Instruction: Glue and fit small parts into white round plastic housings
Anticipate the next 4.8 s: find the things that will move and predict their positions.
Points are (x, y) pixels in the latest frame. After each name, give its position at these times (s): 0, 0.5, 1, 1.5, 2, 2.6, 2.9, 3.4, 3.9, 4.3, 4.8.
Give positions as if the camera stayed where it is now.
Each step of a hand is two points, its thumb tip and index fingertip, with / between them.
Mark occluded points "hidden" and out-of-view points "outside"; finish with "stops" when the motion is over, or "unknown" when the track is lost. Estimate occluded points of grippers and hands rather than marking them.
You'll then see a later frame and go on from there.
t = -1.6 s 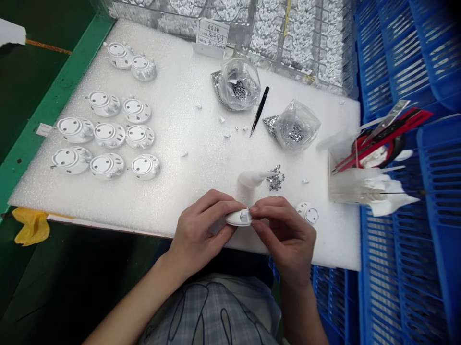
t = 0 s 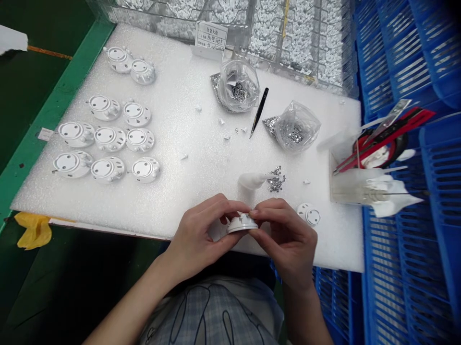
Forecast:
white round plastic housing: (242, 223) (240, 226) (240, 227) (240, 230) (237, 238) (246, 240) (250, 245) (249, 243) (248, 244) (246, 246) (239, 235)
translucent glue squeeze bottle: (249, 185) (249, 185) (249, 185) (249, 185) (249, 185) (249, 185) (249, 185) (249, 185) (249, 185) (249, 185) (323, 191)
left hand: (244, 225)/(252, 217) (240, 229)/(253, 221) (240, 232)/(250, 222) (236, 233)/(249, 225) (232, 240)/(249, 235) (257, 260)/(257, 229) (258, 270)/(270, 229) (250, 264)/(264, 228) (255, 267)/(261, 230) (260, 272)/(257, 235) (251, 255)/(244, 217)
right hand: (249, 226)/(249, 218) (247, 228)/(250, 218) (245, 231)/(253, 225) (247, 233)/(254, 225) (250, 237)/(247, 238) (256, 236)/(255, 229) (258, 238)/(259, 232) (257, 239)/(263, 236) (255, 238)/(259, 235) (271, 247)/(264, 228) (325, 194)/(303, 183)

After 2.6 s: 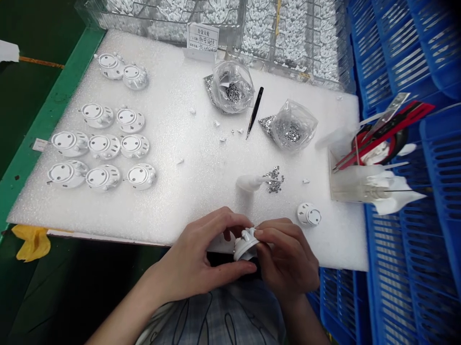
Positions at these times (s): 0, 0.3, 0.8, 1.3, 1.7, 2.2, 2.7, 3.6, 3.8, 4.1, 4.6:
white round plastic housing: (246, 245) (249, 250) (248, 248) (247, 250) (245, 252) (236, 241) (229, 219) stops
translucent glue squeeze bottle: (247, 185) (247, 185) (247, 185) (247, 185) (247, 185) (322, 192) (358, 213) (344, 238) (344, 238) (345, 237) (353, 240)
left hand: (257, 265)/(256, 233) (259, 276)/(269, 233) (251, 270)/(263, 232) (255, 273)/(260, 235) (260, 279)/(256, 240) (249, 263)/(241, 222) (235, 212)/(241, 207) (240, 216)/(241, 208) stops
right hand: (255, 240)/(254, 234) (258, 242)/(257, 237) (256, 244)/(261, 242) (254, 242)/(258, 241) (270, 253)/(263, 232) (324, 197)/(301, 185) (342, 201)/(334, 226) (311, 214)/(333, 259) (313, 224)/(337, 264) (299, 218)/(332, 261) (309, 219)/(327, 260)

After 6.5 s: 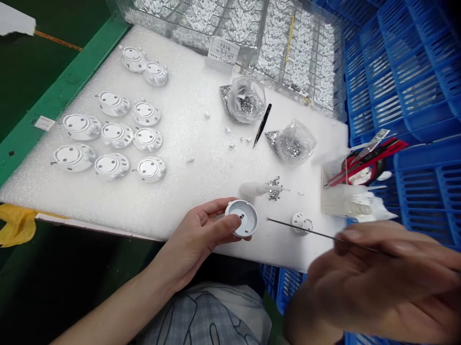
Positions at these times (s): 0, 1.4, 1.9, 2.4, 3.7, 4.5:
white round plastic housing: (241, 218) (240, 217) (239, 218) (241, 221) (244, 230) (207, 219)
thin metal rod: (331, 238) hidden hidden (378, 206) stops
left hand: (253, 214)/(251, 208) (249, 209)/(249, 206) (257, 213)/(248, 206) (257, 216)/(249, 208) (251, 239)/(248, 213) (205, 227)/(212, 204)

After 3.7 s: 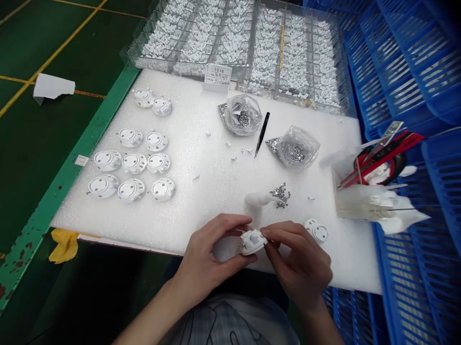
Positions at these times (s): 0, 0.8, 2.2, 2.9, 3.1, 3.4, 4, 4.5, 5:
white round plastic housing: (253, 241) (216, 231) (178, 140) stops
white round plastic housing: (316, 231) (316, 231) (316, 231) (316, 231) (316, 230) (291, 256) (249, 243) (252, 242) (248, 244)
left hand: (259, 251)/(254, 225) (214, 240)/(217, 219) (186, 158)/(190, 137) (240, 228)/(250, 227) (242, 229)/(251, 228) (242, 236)/(251, 233) (239, 241)/(256, 227) (239, 241)/(256, 226) (245, 243)/(249, 229)
right hand: (266, 238)/(261, 239) (260, 237)/(255, 230) (281, 234)/(276, 232) (309, 236)/(330, 218) (306, 235)/(327, 220) (279, 262)/(298, 238) (243, 253)/(257, 231) (246, 251)/(261, 231) (246, 259)/(255, 232)

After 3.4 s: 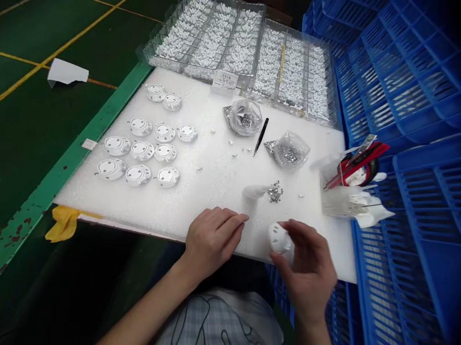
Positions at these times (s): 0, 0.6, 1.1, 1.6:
white round plastic housing: (280, 241) (245, 227) (247, 226) (243, 227)
right hand: (270, 246)/(287, 226) (238, 237)/(252, 217) (241, 236)/(256, 216) (240, 242)/(250, 219)

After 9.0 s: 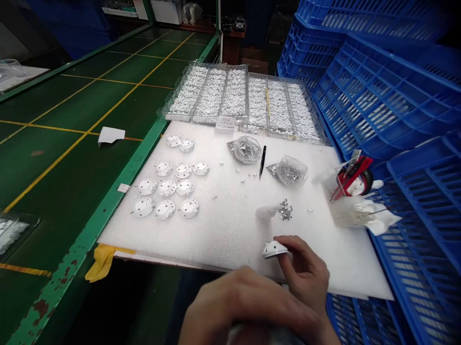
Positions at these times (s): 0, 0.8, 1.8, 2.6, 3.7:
white round plastic housing: (274, 250) (258, 251) (264, 251) (267, 256) (255, 230)
left hand: (251, 311)/(276, 305) (246, 252)/(256, 243) (257, 254)/(264, 243) (258, 256)/(266, 249) (252, 234)/(257, 229)
right hand: (278, 246)/(273, 244) (265, 256)/(265, 252) (268, 247)/(270, 247) (271, 254)/(276, 253) (281, 227)/(286, 218)

